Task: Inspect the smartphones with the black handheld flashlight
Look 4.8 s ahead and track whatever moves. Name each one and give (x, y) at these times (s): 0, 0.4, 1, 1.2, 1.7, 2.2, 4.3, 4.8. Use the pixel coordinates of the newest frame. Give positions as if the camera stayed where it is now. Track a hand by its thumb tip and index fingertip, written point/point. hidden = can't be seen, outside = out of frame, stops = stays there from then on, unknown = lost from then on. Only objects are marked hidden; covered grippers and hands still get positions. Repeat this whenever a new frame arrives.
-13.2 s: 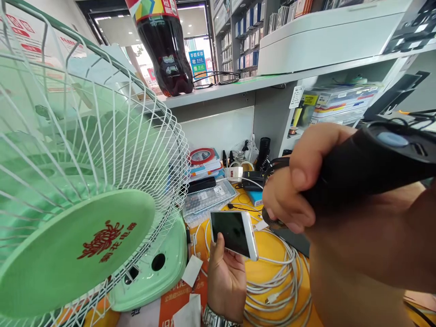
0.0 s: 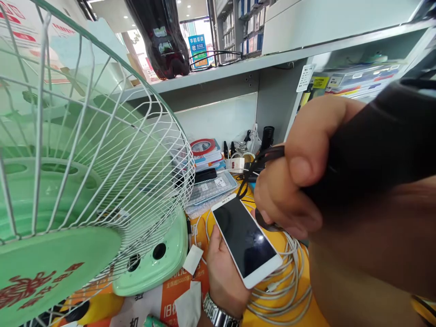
black handheld flashlight: hidden hidden hidden hidden (293, 309) (239, 268) hidden hidden
white-front smartphone with gold back: (233, 244) (234, 245) (243, 262) (247, 274) (265, 275) (265, 275) hidden hidden

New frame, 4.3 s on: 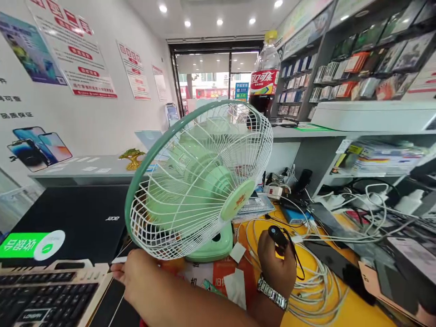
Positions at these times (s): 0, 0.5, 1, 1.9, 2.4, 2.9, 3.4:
black handheld flashlight: hidden hidden (290, 242) (344, 189) (343, 188) (353, 188) (363, 187)
smartphone with white back: (147, 276) (147, 276) (147, 276) (147, 276) (143, 281) (136, 280) hidden
right hand: (256, 247)/(244, 239) (263, 224)/(277, 235) (305, 252)/(304, 242) (328, 185)/(324, 185) (326, 183)/(325, 183) unknown

